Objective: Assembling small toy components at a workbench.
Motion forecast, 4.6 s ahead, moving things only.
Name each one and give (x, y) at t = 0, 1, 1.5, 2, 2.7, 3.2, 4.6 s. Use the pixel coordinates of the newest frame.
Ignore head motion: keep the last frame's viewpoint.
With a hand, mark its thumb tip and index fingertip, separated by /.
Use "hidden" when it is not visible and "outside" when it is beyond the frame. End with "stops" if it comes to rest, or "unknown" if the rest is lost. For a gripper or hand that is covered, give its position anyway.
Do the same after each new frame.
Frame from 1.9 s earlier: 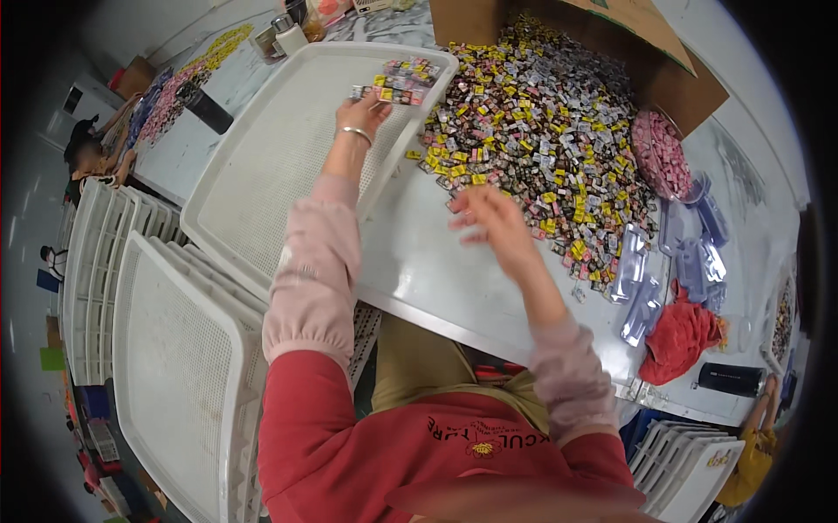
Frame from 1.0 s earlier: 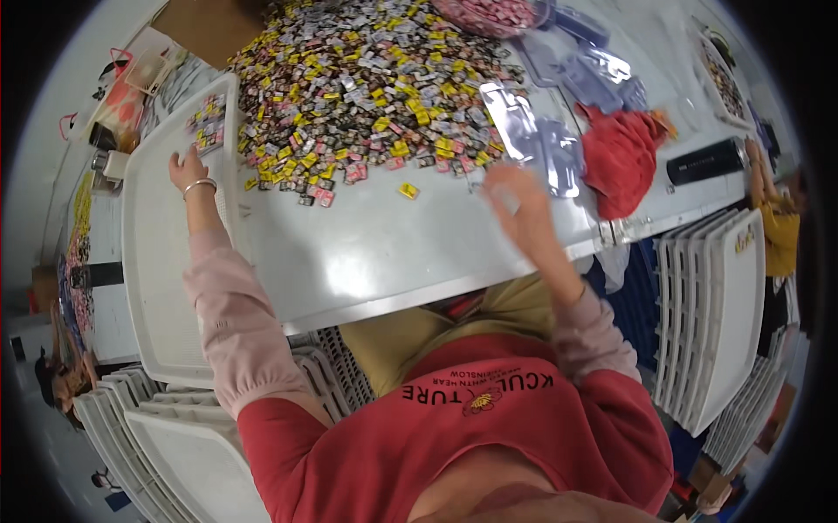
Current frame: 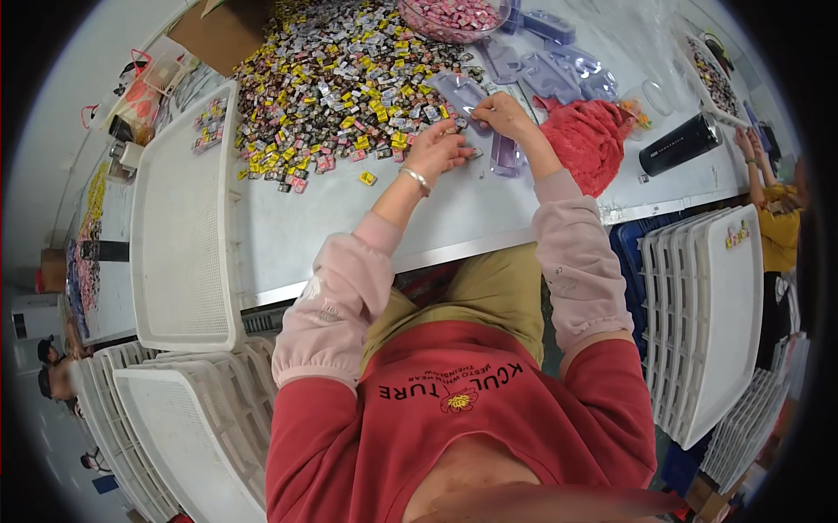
clear blister tray: (465, 99) (375, 218) (358, 215) (332, 225) (332, 225) (331, 234) (324, 238)
yellow toy piece: (368, 178) (368, 178) (368, 175) (336, 191) (336, 211) (333, 231) (331, 235)
left hand: (458, 136)/(454, 123) (339, 190)/(350, 182) (336, 219)/(328, 208) (332, 193)/(340, 186) (344, 246)/(320, 220) (360, 243)/(332, 218) (356, 244)/(326, 221)
right hand: (471, 115)/(472, 115) (408, 228)/(402, 226) (377, 176)/(368, 168) (352, 188)/(347, 164) (343, 212)/(340, 206) (345, 232)/(346, 226) (343, 230)/(345, 225)

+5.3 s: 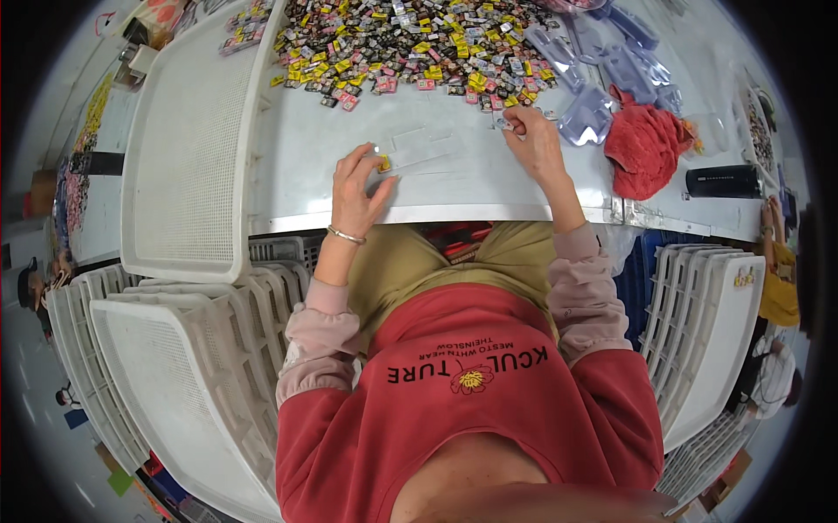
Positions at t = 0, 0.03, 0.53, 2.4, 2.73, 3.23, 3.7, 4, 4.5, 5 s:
lavender toy piece: (504, 124) (503, 124) (404, 155) (406, 148) (398, 161) (397, 160) (401, 162) (410, 150) (398, 166) (397, 165)
right hand: (509, 130)/(506, 113) (508, 129)/(505, 112) (413, 158)/(406, 146) (409, 144)/(404, 134) (404, 155)/(401, 147) (405, 160)/(396, 155) (406, 159)/(394, 152) (414, 154)/(405, 147) (406, 166)/(406, 158) (407, 155)/(400, 151)

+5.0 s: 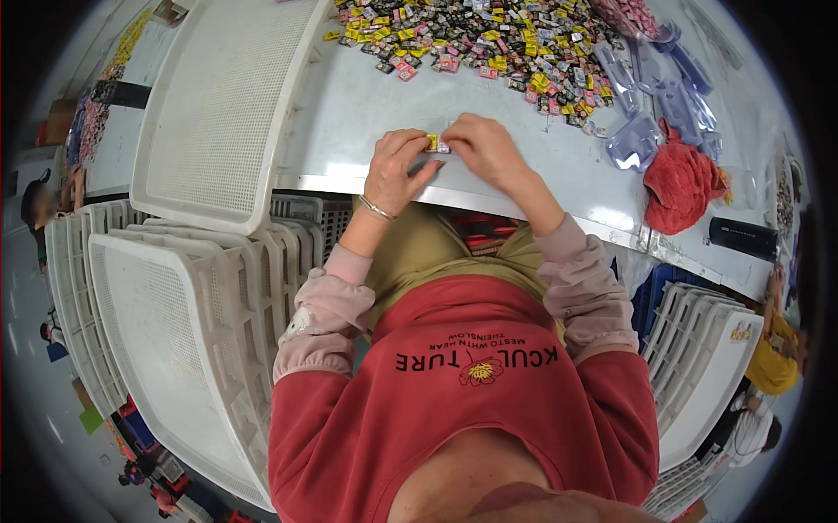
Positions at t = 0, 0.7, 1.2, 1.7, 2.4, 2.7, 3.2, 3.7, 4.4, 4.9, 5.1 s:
yellow toy piece: hidden (556, 98) (557, 123) (551, 142) stops
pink toy piece: hidden hidden hidden (563, 118) (532, 110) (463, 140) (453, 142) stops
black toy piece: hidden hidden hidden hidden hidden hidden hidden hidden hidden (509, 94) (492, 100)
left hand: (434, 164)/(428, 141) (431, 164)/(447, 143) (431, 158)/(409, 111) (436, 164)/(427, 125) (422, 152)/(426, 128) (437, 164)/(442, 144) (436, 166)/(440, 145) (434, 164)/(436, 142) (442, 172)/(453, 140) (391, 139)/(393, 120) (431, 156)/(429, 128)
right hand: (454, 137)/(448, 132) (530, 103)/(527, 92) (542, 121)/(537, 109) (554, 120)/(546, 105) (525, 116)/(527, 101) (464, 140)/(455, 124) (481, 141)/(471, 133) (509, 136)/(503, 121) (523, 95)/(526, 86) (509, 100)/(504, 84) (491, 114)/(491, 97)

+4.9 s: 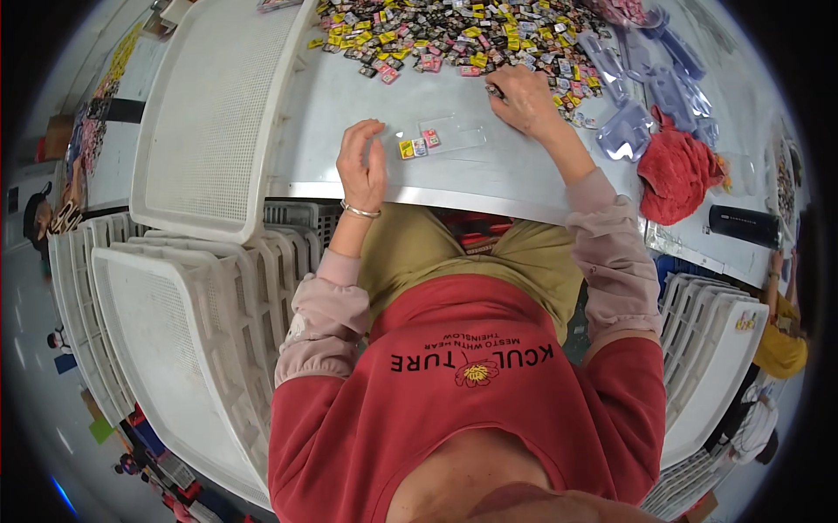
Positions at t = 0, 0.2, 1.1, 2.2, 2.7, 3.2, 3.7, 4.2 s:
black toy piece: (495, 90) (476, 98) hidden (435, 146) stops
pink toy piece: hidden hidden hidden hidden hidden (517, 88) (465, 127) (452, 144)
left hand: (377, 143)/(379, 125) (418, 158)/(414, 130) unknown
right hand: (495, 97)/(489, 81) (476, 113)/(475, 95) (457, 142)/(448, 131) (566, 112)/(564, 104) (543, 66)/(541, 63) (518, 95)/(514, 83) (462, 138)/(455, 118) (468, 146)/(460, 136)

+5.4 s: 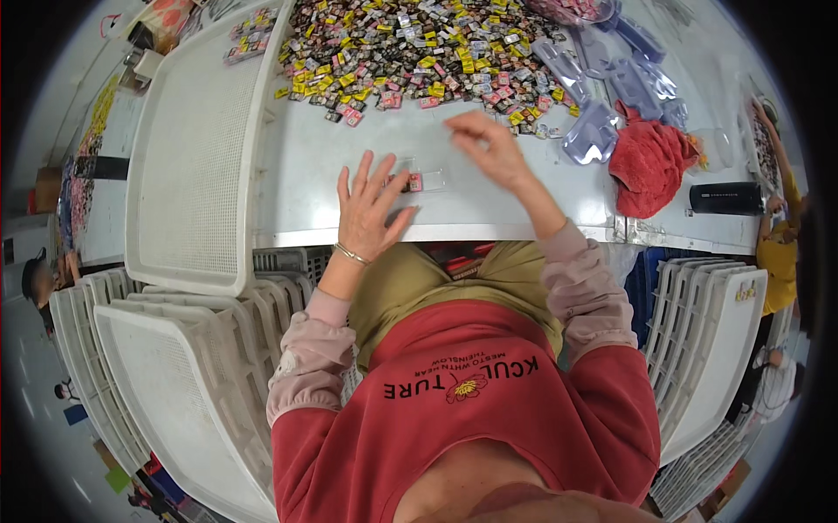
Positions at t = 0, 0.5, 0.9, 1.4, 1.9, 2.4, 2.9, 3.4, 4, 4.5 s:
brown toy piece: hidden hidden (482, 91) (444, 79) (425, 179) stops
left hand: (408, 207)/(405, 171) (407, 207)/(415, 176) (402, 204)/(408, 176) (364, 184)/(362, 162) (408, 207)/(417, 176) (411, 213)/(419, 173) (345, 183)/(339, 156) (358, 186)/(352, 155) (377, 191)/(381, 166) (381, 189)/(380, 163)
right hand: (454, 140)/(445, 125) (469, 93)/(461, 76) (486, 92)/(486, 84) (451, 90)/(467, 90) (435, 180)/(439, 174) (454, 143)/(450, 138) (468, 108)/(463, 93) (484, 135)/(474, 117) (470, 172)/(449, 154) (459, 172)/(453, 156)

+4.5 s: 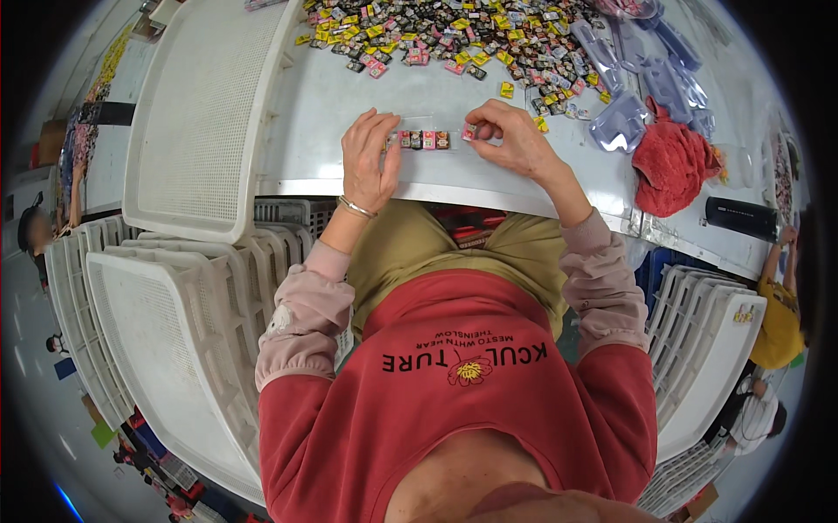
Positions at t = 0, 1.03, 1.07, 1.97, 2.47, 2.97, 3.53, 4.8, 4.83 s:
pink toy piece: (469, 132) (455, 138) stops
yellow toy piece: (507, 90) (507, 90) (507, 90) (507, 90) (467, 94) (396, 120) (401, 127) stops
left hand: (396, 146)/(399, 120) (416, 159)/(421, 141) (415, 159)/(421, 142) (410, 159)/(412, 134) (397, 162)/(373, 115) (400, 160)/(379, 119) (400, 161)/(383, 125) (402, 165)/(382, 119) (403, 165)/(381, 119)
right hand: (479, 139)/(474, 121) (460, 152)/(452, 132) (461, 154)/(453, 132) (472, 133)/(466, 104) (466, 101)/(461, 81) (409, 129)/(401, 124) (406, 130)/(401, 122) outside outside

